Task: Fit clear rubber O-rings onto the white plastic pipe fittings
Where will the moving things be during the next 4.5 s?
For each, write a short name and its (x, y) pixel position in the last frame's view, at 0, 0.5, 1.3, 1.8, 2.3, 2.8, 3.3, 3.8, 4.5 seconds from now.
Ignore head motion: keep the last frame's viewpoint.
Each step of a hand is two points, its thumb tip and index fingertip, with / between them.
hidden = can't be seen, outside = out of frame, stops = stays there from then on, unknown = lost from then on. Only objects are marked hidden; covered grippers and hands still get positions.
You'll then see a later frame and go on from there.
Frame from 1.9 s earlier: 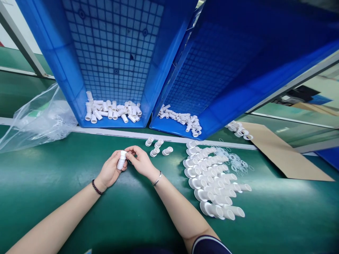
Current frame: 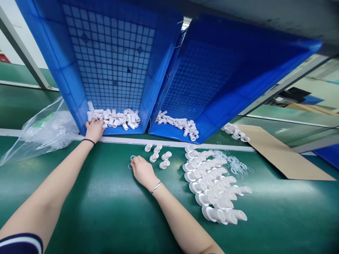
white plastic pipe fitting: hidden (125, 157) (126, 164) (124, 163) (123, 164) (122, 164) (125, 162) (125, 161) (128, 171)
left hand: (105, 127)/(105, 123) (128, 160)/(126, 152) (131, 165)/(129, 160) (125, 157)/(128, 160) (125, 158)/(129, 158) (123, 157)/(127, 158) (129, 164)/(129, 157) (127, 162)/(127, 155) (132, 173)/(132, 169)
right hand: (134, 163)/(133, 164) (136, 156)/(135, 157) (132, 158)/(132, 161) (131, 161)/(128, 159) (177, 128)/(176, 127) (179, 129)/(182, 125) (127, 161)/(123, 151) (131, 164)/(131, 164) (132, 162)/(132, 163)

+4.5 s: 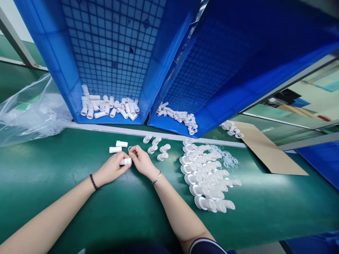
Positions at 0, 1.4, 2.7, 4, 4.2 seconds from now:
white plastic pipe fitting: (126, 162) (133, 146) hidden hidden hidden
white plastic pipe fitting: (115, 150) hidden (120, 153) (123, 155) (123, 155)
left hand: (130, 164)/(130, 160) (120, 150)/(119, 147) (123, 151)/(122, 146) (122, 152)/(125, 151) (122, 152)/(125, 152)

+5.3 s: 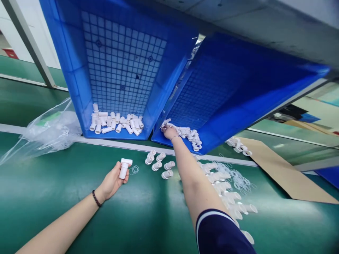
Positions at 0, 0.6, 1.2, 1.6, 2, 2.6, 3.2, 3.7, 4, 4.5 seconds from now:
white plastic pipe fitting: (123, 170) (124, 172) (120, 166) (124, 169) (126, 176) (124, 170) (123, 169) (147, 172) (158, 177) (160, 176)
white plastic pipe fitting: hidden hidden hidden hidden hidden hidden hidden (108, 131) (108, 131) (114, 141)
left hand: (121, 161)/(130, 166) (125, 166)/(130, 167) (121, 164)/(123, 160) (127, 172)/(126, 163) (130, 177)/(130, 174) (125, 167)/(126, 165) (121, 163)/(122, 163) (128, 168)/(128, 164) (107, 136)/(108, 130) (112, 144)/(108, 139)
right hand: (163, 128)/(164, 128) (163, 132)/(165, 123) (133, 167)/(131, 167) (135, 165)/(134, 166) (132, 168)/(131, 170) (128, 168)/(127, 167) (127, 174)/(128, 173) (149, 176)/(148, 177) (157, 176)/(156, 175) (136, 167)/(134, 168)

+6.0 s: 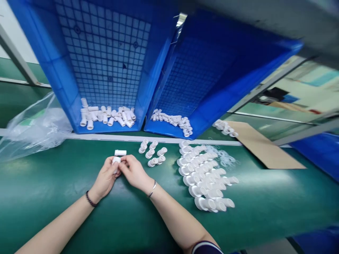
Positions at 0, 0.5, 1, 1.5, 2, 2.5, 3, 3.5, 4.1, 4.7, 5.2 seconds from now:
white plastic pipe fitting: (115, 164) (114, 167) (114, 166) (113, 168) (113, 168) (116, 161) (113, 162) (117, 167) (112, 164) (109, 163) (107, 160)
left hand: (116, 161)/(117, 161) (115, 160)/(120, 161) (114, 159)/(120, 160) (116, 161)/(120, 162) (114, 160)/(119, 163) (118, 164)/(117, 153) (118, 163)/(116, 154) (120, 169)/(120, 166) (113, 158)/(115, 158) (109, 155)/(111, 153) (104, 155)/(109, 154)
right hand: (118, 164)/(117, 162) (185, 125)/(186, 125) (184, 132)/(184, 132) (181, 130)/(182, 126) (128, 139)/(124, 133) (125, 155)/(121, 150) (127, 156)/(126, 158) (121, 159)/(119, 161) (118, 158)/(116, 158) (115, 163)/(113, 158) (112, 167)/(111, 164)

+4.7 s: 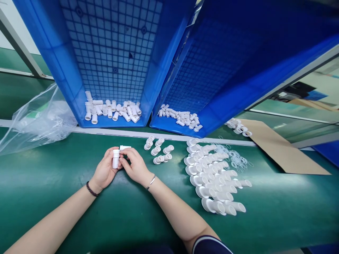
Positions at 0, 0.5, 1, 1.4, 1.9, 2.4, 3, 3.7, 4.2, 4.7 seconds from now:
white plastic pipe fitting: (126, 147) (126, 147) (126, 147) (126, 149) (121, 151) (116, 157) (123, 163) (121, 158) (116, 161) (120, 158)
white plastic pipe fitting: (115, 159) (113, 156) (144, 149) (148, 146) stops
left hand: (115, 151)/(117, 149) (110, 151)/(115, 150) (121, 156)/(120, 150) (120, 154)/(122, 147) (120, 154)/(122, 150) (117, 152)/(117, 148) (127, 164)/(125, 163) (122, 156)/(123, 155) (117, 150)/(121, 157) (118, 152)/(123, 150)
right hand: (121, 159)/(119, 155) (118, 164)/(117, 160) (142, 152)/(142, 154) (139, 157)/(134, 155) (132, 157)/(129, 159) (133, 153)/(132, 155) (130, 157)/(128, 159) (126, 159)/(124, 158) (160, 113)/(159, 110) unknown

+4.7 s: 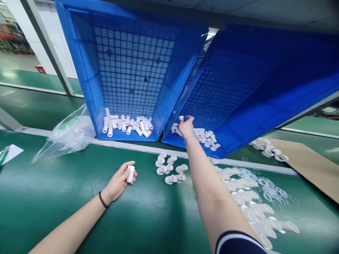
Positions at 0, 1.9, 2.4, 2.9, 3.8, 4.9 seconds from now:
white plastic pipe fitting: (130, 174) hidden hidden hidden (110, 166) (121, 175)
bunch of clear rubber O-rings: hidden hidden (260, 187) (301, 164) (118, 191) (129, 196)

